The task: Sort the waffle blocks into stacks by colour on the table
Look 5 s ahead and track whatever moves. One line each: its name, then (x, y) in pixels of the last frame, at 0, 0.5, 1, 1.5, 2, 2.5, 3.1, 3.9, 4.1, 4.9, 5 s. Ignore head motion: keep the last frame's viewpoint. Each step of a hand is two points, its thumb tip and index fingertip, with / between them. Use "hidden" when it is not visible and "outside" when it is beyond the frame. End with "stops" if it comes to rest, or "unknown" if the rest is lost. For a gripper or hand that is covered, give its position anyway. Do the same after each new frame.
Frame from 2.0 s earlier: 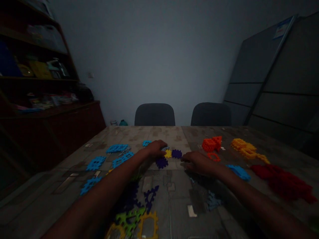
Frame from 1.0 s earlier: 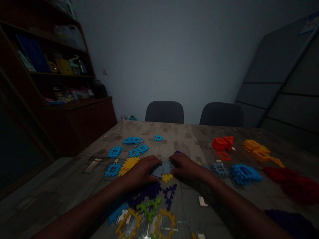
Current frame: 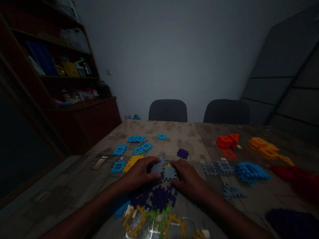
solid grey waffle block: (159, 166) (154, 159) (168, 177) (155, 153) (162, 158) (154, 150) (152, 148) (166, 157) (178, 164) (193, 173) (195, 174)
grey window waffle block: (158, 177) (158, 177) (158, 177) (158, 177) (158, 177) (158, 177) (156, 176) (215, 159) (225, 160) (225, 165) (225, 165)
solid yellow waffle block: (168, 165) (168, 165) (168, 165) (169, 172) (168, 172) hidden hidden (171, 171) stops
left hand: (159, 174)/(160, 161) (157, 166)/(157, 154) (170, 190)/(172, 171) (158, 158)/(157, 146) (160, 167)/(162, 153) (155, 156)/(155, 142) (154, 153)/(153, 141) (167, 163)/(168, 148) (179, 171)/(180, 154) (193, 182)/(194, 160) (194, 182)/(196, 159)
right hand: (174, 181)/(169, 167) (176, 183)/(173, 160) (185, 175)/(176, 169) (178, 168)/(171, 168) (175, 176)/(170, 177) (158, 187)/(161, 174) (157, 184)/(161, 173) (223, 165)/(216, 156) (233, 163)/(226, 156) (232, 164)/(224, 157) (231, 161)/(224, 156)

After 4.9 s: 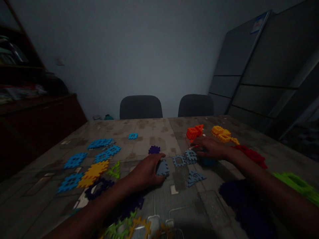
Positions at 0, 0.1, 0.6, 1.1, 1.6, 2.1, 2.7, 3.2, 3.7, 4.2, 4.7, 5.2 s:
solid grey waffle block: (162, 169) (165, 169) (175, 171) (177, 174) (178, 173) (172, 174) (177, 167) (180, 161) stops
grey square frame block: (179, 161) (179, 161) (179, 161) (179, 161) (180, 161) (176, 160) (175, 152) (177, 146) (193, 152) (182, 178) stops
left hand: (162, 178)/(164, 156) (163, 178)/(166, 155) (174, 181)/(177, 160) (173, 186)/(176, 160) (175, 185)/(177, 163) (171, 187)/(171, 166) (175, 176)/(174, 164) (179, 169)/(179, 156) (175, 169)/(175, 154) (175, 188)/(175, 176) (175, 185)/(173, 178) (175, 184)/(173, 177)
right hand: (197, 153)/(191, 148) (196, 151)/(191, 147) (198, 155)/(192, 153) (203, 165)/(195, 163) (190, 163)/(184, 157) (183, 165)/(178, 159) (180, 156)/(175, 152) (180, 152)/(175, 143) (193, 157)/(183, 140) (195, 182)/(186, 170) (199, 175)/(193, 174) (204, 173)/(198, 172)

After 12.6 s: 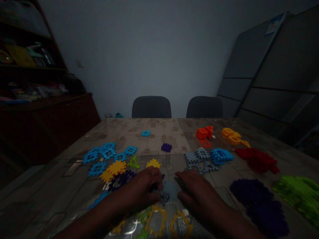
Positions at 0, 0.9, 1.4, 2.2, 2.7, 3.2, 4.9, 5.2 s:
solid grey waffle block: (171, 191) (189, 156) (187, 156) (191, 156) stops
grey triangle block: (163, 197) (160, 179) (160, 180) (168, 192) (210, 164) (209, 162) hidden (211, 166)
left hand: (158, 198)/(160, 191) (154, 183)/(152, 184) (157, 182)/(154, 183) (165, 193)/(161, 191) (166, 185)/(165, 186) (165, 183)/(164, 185) (158, 173)/(159, 174) (124, 139)/(123, 137)
right hand: (184, 196)/(176, 177) (194, 161)/(183, 145) (193, 163)/(183, 153) (174, 197)/(171, 193) (215, 160)/(211, 165) (215, 158)/(210, 163) (212, 166)/(207, 168) (207, 200)/(202, 204)

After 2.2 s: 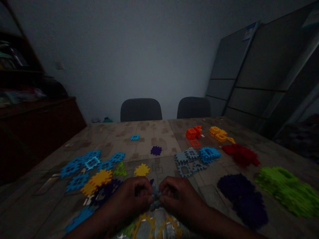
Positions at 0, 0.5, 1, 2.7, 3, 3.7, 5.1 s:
grey triangle block: (156, 198) (198, 163) (197, 162) hidden (199, 166) stops
solid blue waffle block: (80, 218) (80, 218) (80, 218) (80, 218) (80, 218) (80, 218) (88, 214)
yellow square frame block: hidden hidden hidden hidden (171, 229) (166, 229) outside
left hand: (153, 199)/(148, 198) (153, 191)/(153, 191) (152, 189)/(152, 191) (144, 179)/(147, 180) (105, 147)/(105, 144) (95, 193)/(99, 183) (75, 233)/(104, 200)
right hand: (163, 203)/(158, 198) (202, 159)/(199, 165) (202, 157)/(198, 163) (200, 165)/(196, 167) (195, 201)/(191, 206) (177, 230)/(171, 225) outside

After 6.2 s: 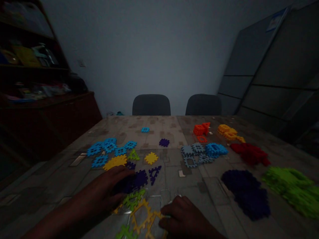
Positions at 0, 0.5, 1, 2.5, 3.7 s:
yellow square frame block: (156, 226) (156, 220) (157, 216) hidden hidden
left hand: (123, 190)/(134, 173) (126, 188)/(137, 173) (138, 180)/(145, 164) unknown
right hand: (162, 228)/(161, 224) (158, 234)/(159, 223) (209, 180)/(198, 168) (209, 172)/(211, 157) (205, 168)/(208, 157)

